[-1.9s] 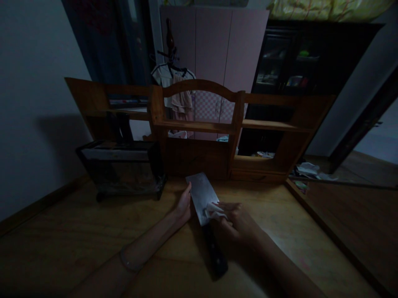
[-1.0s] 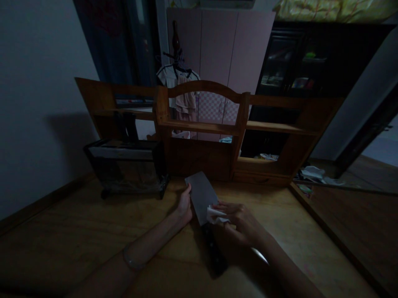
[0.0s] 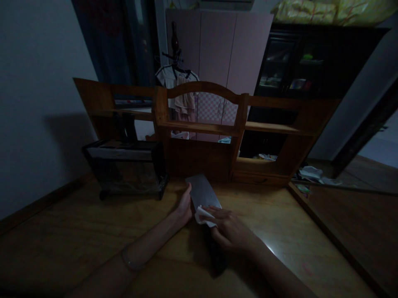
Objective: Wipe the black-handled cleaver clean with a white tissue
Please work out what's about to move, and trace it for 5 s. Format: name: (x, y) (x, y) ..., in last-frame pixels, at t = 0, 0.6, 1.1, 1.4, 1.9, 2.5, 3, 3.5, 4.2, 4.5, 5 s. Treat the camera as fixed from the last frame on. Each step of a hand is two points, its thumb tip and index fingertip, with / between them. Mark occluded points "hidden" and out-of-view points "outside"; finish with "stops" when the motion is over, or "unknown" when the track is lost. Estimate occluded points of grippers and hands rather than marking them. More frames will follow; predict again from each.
white tissue: (205, 216) (207, 213) (211, 214) (219, 205) (207, 211) (215, 201) (201, 214) (214, 213) (209, 205) (205, 210) (202, 213)
right hand: (214, 231)/(198, 217) (214, 229)/(200, 214) (218, 226)/(205, 215) (222, 218)/(211, 203) (214, 226)/(201, 210) (218, 213)/(209, 199) (210, 229)/(196, 214) (220, 222)/(209, 219) (214, 219)/(204, 205) (212, 226)/(199, 209) (211, 228)/(198, 214)

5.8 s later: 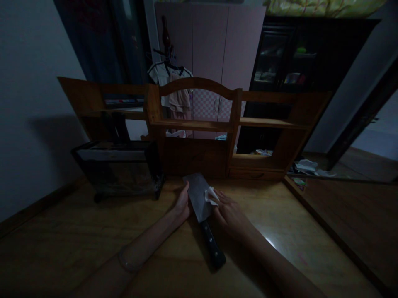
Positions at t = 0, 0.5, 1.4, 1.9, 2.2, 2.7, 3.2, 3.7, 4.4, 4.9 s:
black-handled cleaver: (201, 205) (203, 197) (204, 205) (207, 197) (207, 206) (210, 216) (212, 220) (214, 225) (215, 235) (216, 231)
white tissue: (211, 197) (200, 208) (215, 194) (201, 207) (207, 198) (216, 190) (206, 194) (215, 189) (210, 193) (217, 187)
left hand: (191, 182)/(204, 185) (195, 185)/(202, 190) (199, 190)/(204, 189) (200, 185)/(213, 193) (201, 185)/(213, 190) (213, 206)/(217, 201) unknown
right hand: (215, 208)/(207, 194) (208, 222)/(196, 207) (218, 206)/(211, 190) (209, 220)/(198, 201) (209, 215)/(202, 195) (216, 206)/(214, 187) (211, 208)/(203, 192) (218, 200)/(210, 186) (212, 207)/(204, 190) (219, 199)/(214, 183)

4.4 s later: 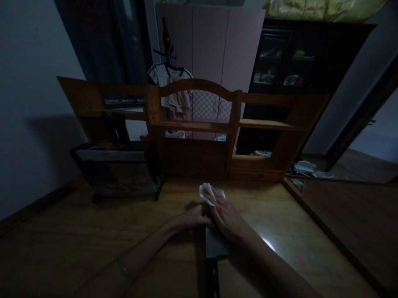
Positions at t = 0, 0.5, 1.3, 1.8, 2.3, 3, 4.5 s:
black-handled cleaver: (214, 236) (215, 232) (209, 217) (208, 219) (207, 221) (208, 221) (211, 225)
white tissue: (210, 195) (217, 188) (219, 188) (214, 192) (208, 197) (211, 200) (215, 188)
left hand: (215, 226)/(219, 216) (216, 223)/(218, 216) (209, 206)/(212, 204) (214, 212)/(216, 201) (213, 215)/(216, 202) (214, 215)/(217, 204) (217, 224)/(220, 204)
right hand: (211, 208)/(204, 191) (218, 200)/(214, 184) (220, 199)/(215, 185) (216, 204)/(210, 189) (213, 209)/(203, 195) (217, 206)/(207, 203) (216, 202)/(210, 187)

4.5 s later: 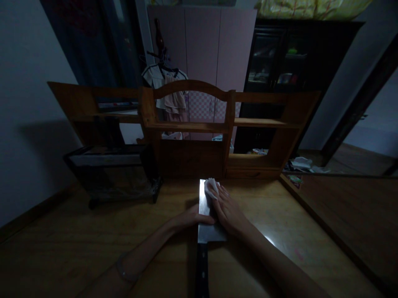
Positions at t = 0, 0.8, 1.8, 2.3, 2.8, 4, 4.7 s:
black-handled cleaver: (210, 225) (208, 225) (205, 218) (207, 219) (201, 212) (199, 210) (200, 209)
white tissue: (211, 188) (205, 192) (201, 195) (213, 188) (201, 198) (199, 201) (209, 192)
left hand: (214, 223)/(218, 204) (214, 223)/(218, 205) (211, 214)/(214, 200) (214, 214)/(216, 199) (195, 186)/(211, 192) (191, 185)/(206, 192) (193, 185)/(207, 189)
right hand: (214, 201)/(207, 187) (210, 206)/(203, 189) (209, 207)/(199, 193) (215, 199)/(209, 186) (208, 210)/(198, 195) (206, 215)/(195, 202) (213, 206)/(204, 190)

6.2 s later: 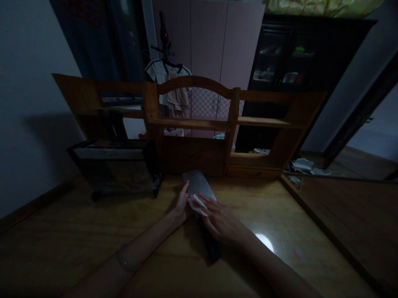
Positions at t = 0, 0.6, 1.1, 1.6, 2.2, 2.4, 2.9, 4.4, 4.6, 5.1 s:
white tissue: (198, 204) (208, 195) (212, 188) (199, 204) (210, 193) (213, 190) (198, 206) (203, 201) (205, 200) (212, 197)
right hand: (206, 218)/(193, 202) (212, 207)/(203, 193) (215, 202)/(208, 187) (205, 217)/(194, 200) (213, 206)/(204, 191) (216, 202)/(207, 189) (205, 220)/(192, 205) (209, 212)/(197, 203) (211, 211)/(198, 204) (216, 205)/(206, 203)

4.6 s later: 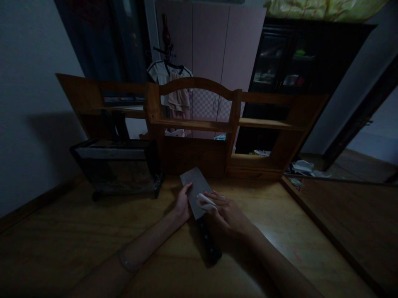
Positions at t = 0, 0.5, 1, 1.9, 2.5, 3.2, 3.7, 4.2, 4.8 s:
black-handled cleaver: (198, 203) (200, 203) (201, 199) (202, 202) (202, 195) (200, 203) (201, 202) (202, 195) (199, 202)
white tissue: (206, 201) (213, 198) (201, 209) (217, 197) (198, 204) (207, 194) (218, 185) (198, 207) (206, 195)
right hand: (212, 211)/(199, 204) (217, 206)/(207, 204) (210, 219)/(196, 209) (219, 202)/(214, 202) (205, 220)/(193, 204) (210, 209)/(203, 193) (220, 197)/(214, 181) (204, 220)/(193, 204) (208, 207)/(200, 193)

